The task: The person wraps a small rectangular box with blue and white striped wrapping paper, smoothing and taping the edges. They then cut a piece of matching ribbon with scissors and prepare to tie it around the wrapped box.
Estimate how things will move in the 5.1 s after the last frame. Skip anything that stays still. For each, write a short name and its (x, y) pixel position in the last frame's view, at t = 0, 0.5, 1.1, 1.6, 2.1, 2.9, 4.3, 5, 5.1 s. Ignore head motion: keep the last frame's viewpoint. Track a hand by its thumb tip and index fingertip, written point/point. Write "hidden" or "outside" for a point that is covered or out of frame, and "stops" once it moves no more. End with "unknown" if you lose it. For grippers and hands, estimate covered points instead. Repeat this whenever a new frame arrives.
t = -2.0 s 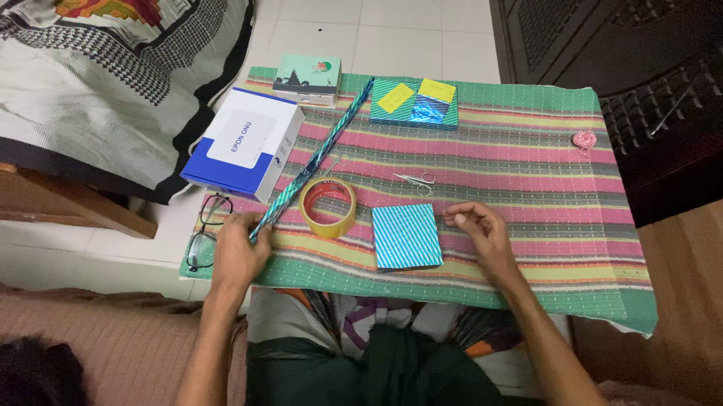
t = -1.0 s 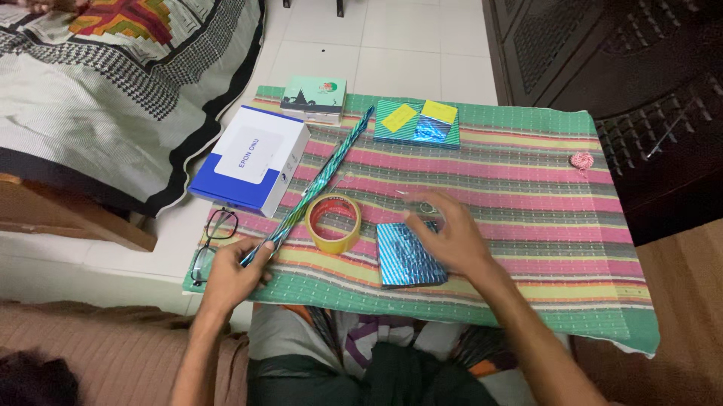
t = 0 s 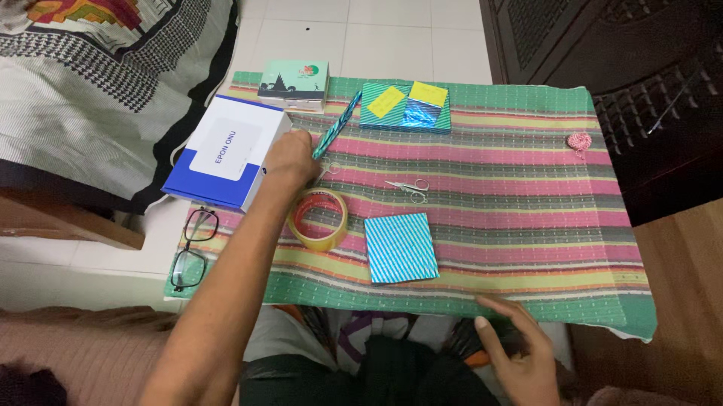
folded strip of blue striped wrapping paper: (319, 152) (315, 141) (270, 117) (230, 241) (246, 248) (298, 220) (268, 217) (252, 224) (254, 231)
roll of yellowish tape: (317, 219) (317, 219) (317, 219) (317, 219) (330, 199) (481, 159) stops
small black box partly wrapped in striped paper: (401, 248) (401, 248) (401, 248) (401, 248) (401, 248) (401, 248) (434, 227) stops
left hand: (315, 166)/(304, 150) (310, 166)/(302, 150) (234, 57)/(229, 55) (179, 232)/(182, 228) (194, 241)/(194, 237) (260, 218)/(260, 219) (216, 219)/(221, 212) (202, 229)/(203, 224) (203, 233)/(209, 229)
right hand: (480, 322)/(481, 300) (477, 320)/(477, 299) (402, 298)/(443, 241) (352, 256)/(348, 215) (341, 232)/(340, 219) (480, 181)/(490, 168) (453, 220)/(443, 217) (456, 227)/(441, 231) (463, 219)/(442, 235)

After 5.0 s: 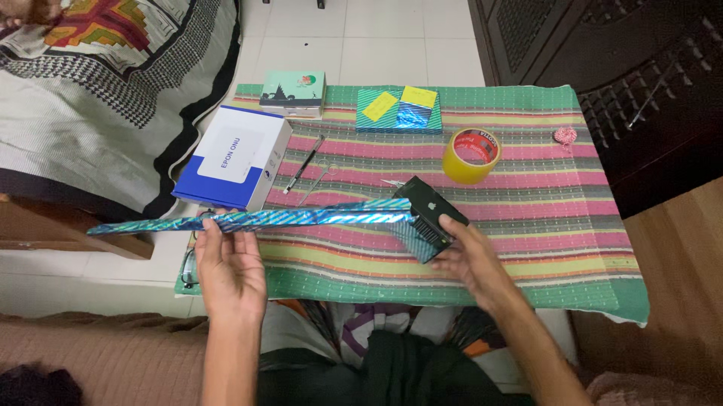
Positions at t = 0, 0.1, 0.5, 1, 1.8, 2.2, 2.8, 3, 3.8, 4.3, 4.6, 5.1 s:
folded strip of blue striped wrapping paper: (254, 219) (257, 226) (266, 240) (270, 242) (306, 224) (292, 228) (299, 237) (316, 228) (305, 236) stops
small black box partly wrapped in striped paper: (428, 218) (431, 218) (432, 220) (433, 213) (438, 223) (440, 227) (432, 246) (426, 253) (418, 255) (419, 256) (428, 256) (443, 251)
left hand: (207, 223)/(208, 219) (208, 227)/(213, 224) (221, 240)/(223, 238) (227, 244)/(232, 245) (273, 230)/(270, 221) (266, 238)/(266, 234) (255, 243)/(256, 237) (276, 227)/(278, 228) (280, 241)/(279, 239) (280, 236)/(280, 235) (272, 236)/(272, 231) (267, 241)/(269, 234)
right hand: (449, 217)/(437, 224) (456, 210)/(437, 227) (460, 193)/(446, 219) (462, 204)/(456, 214) (435, 252)/(458, 227) (435, 253)/(465, 220) (456, 241)/(454, 224) (443, 243)/(443, 227) (439, 241)/(438, 239) (440, 244)/(441, 237) (451, 244)/(451, 234) (476, 242)/(466, 228)

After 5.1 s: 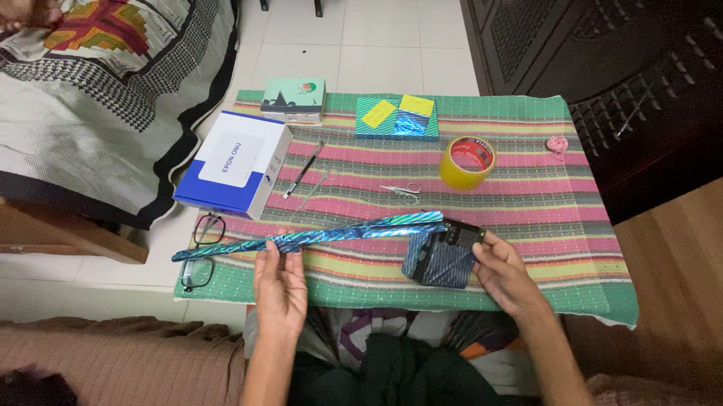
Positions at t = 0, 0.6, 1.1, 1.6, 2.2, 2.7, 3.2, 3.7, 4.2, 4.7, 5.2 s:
folded strip of blue striped wrapping paper: (310, 237) (297, 228) (305, 224) (315, 223) (326, 230) (327, 234) (333, 238) (347, 238) stops
left hand: (269, 245)/(271, 238) (246, 239)/(251, 231) (266, 228)/(264, 220) (288, 226)/(285, 219) (299, 232)/(293, 225) (300, 237)/(294, 232) (302, 241)/(302, 231) (307, 257)/(326, 255) (403, 228)/(394, 227) (397, 230)/(390, 244) (397, 231)/(389, 244)
right hand: (475, 246)/(465, 232) (468, 238)/(478, 210) (428, 264)/(446, 185) (449, 254)/(458, 206) (447, 235)/(445, 217) (416, 262)/(423, 217) (409, 271)/(411, 222) (411, 271)/(414, 224) (411, 271)/(414, 223) (411, 272)/(415, 224) (446, 263)/(472, 192)

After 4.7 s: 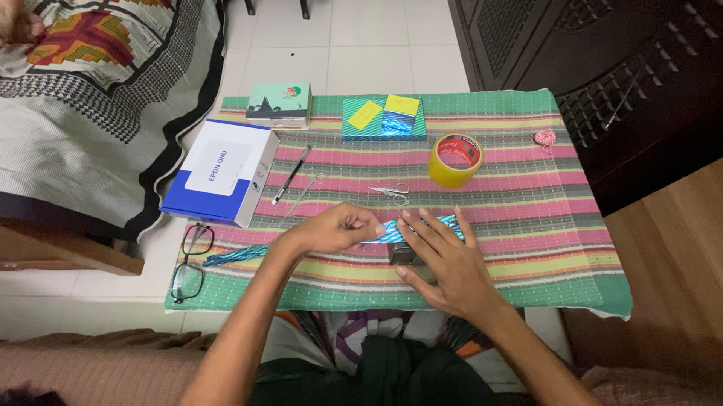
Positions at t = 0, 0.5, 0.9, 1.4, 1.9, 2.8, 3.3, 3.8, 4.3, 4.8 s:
folded strip of blue striped wrapping paper: (336, 241) (337, 242) (322, 237) (301, 247) (298, 253) (297, 249) (294, 246) (310, 247) (274, 235) (269, 253)
small black box partly wrapped in striped paper: (411, 249) (411, 249) (452, 233) (457, 222) stops
small metal scissors: (391, 192) (391, 192) (391, 192) (391, 192) (394, 193) (398, 191) (422, 226) (378, 270) (377, 260) (380, 186)
left hand: (383, 232)/(377, 245) (383, 232)/(376, 246) (366, 224)/(362, 237) (354, 230)/(345, 242) (343, 235)/(337, 248) (336, 229)/(331, 246) (335, 221)/(331, 234) (362, 225)/(358, 228) (323, 201)/(320, 202) (320, 222)/(322, 225)
right hand: (398, 272)/(399, 224) (433, 262)/(457, 190) (465, 229)/(477, 220) (466, 214)/(487, 214) (406, 201)/(409, 191) (418, 186)/(415, 180) (425, 249)/(438, 256) (374, 284)/(382, 289) (373, 276)/(381, 277) (377, 187)/(389, 180)

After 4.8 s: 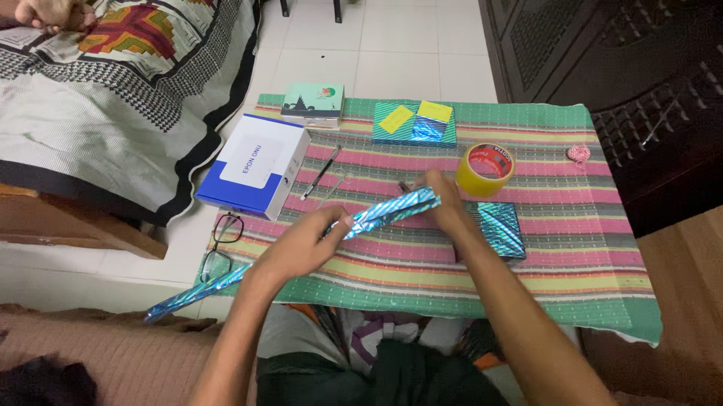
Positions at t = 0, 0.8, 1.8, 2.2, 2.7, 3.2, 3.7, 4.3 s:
folded strip of blue striped wrapping paper: (298, 248) (297, 264) (307, 277) (306, 274) (332, 275) (363, 267) (378, 265) (383, 262)
long thin metal scissors: (334, 188) (326, 186) (398, 265) (407, 268) (404, 280) (393, 295) (391, 318) (400, 320)
left hand: (350, 221)/(350, 225) (334, 241)/(330, 255) (349, 256)/(349, 264) (356, 250)/(353, 257) (374, 252)/(367, 261) (388, 246)/(383, 263) (388, 247)/(384, 270) (395, 249)/(393, 269)
right hand: (404, 191)/(416, 185) (350, 180)/(340, 177) (404, 282)/(417, 261) (406, 282)/(423, 253) (394, 291)/(402, 292) (385, 305)/(388, 311) (414, 307)/(385, 336) (410, 327)/(395, 355)

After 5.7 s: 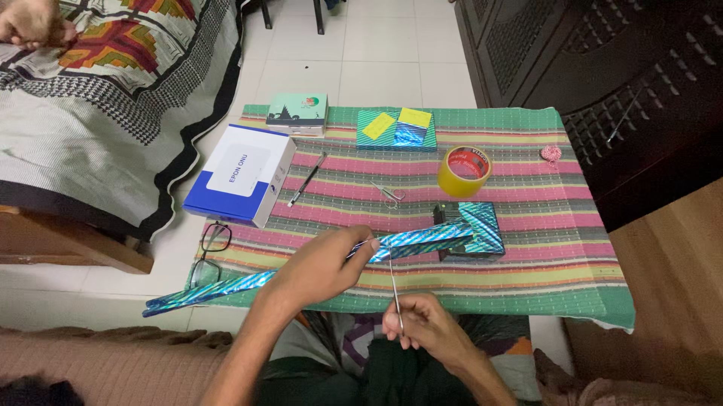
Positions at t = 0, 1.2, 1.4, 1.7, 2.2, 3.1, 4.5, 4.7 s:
folded strip of blue striped wrapping paper: (316, 265) (318, 266) (318, 266) (318, 265) (318, 264) (317, 252) (315, 242) (314, 240)
long thin metal scissors: (396, 295) (398, 291) (398, 290) (398, 290) (398, 288) (399, 270) (396, 261) (393, 257)
left hand: (376, 245)/(369, 247) (377, 249)/(375, 249) (377, 248)/(375, 250) (378, 245)/(375, 246) (377, 243)/(374, 247) (379, 233)/(381, 233) (373, 224)/(377, 224) (371, 222)/(376, 220)
right hand: (391, 317)/(389, 332) (393, 317)/(394, 337) (395, 315)/(396, 338) (394, 314)/(399, 339) (394, 311)/(399, 339) (396, 288)/(397, 315) (394, 271)/(398, 299) (388, 269)/(396, 296)

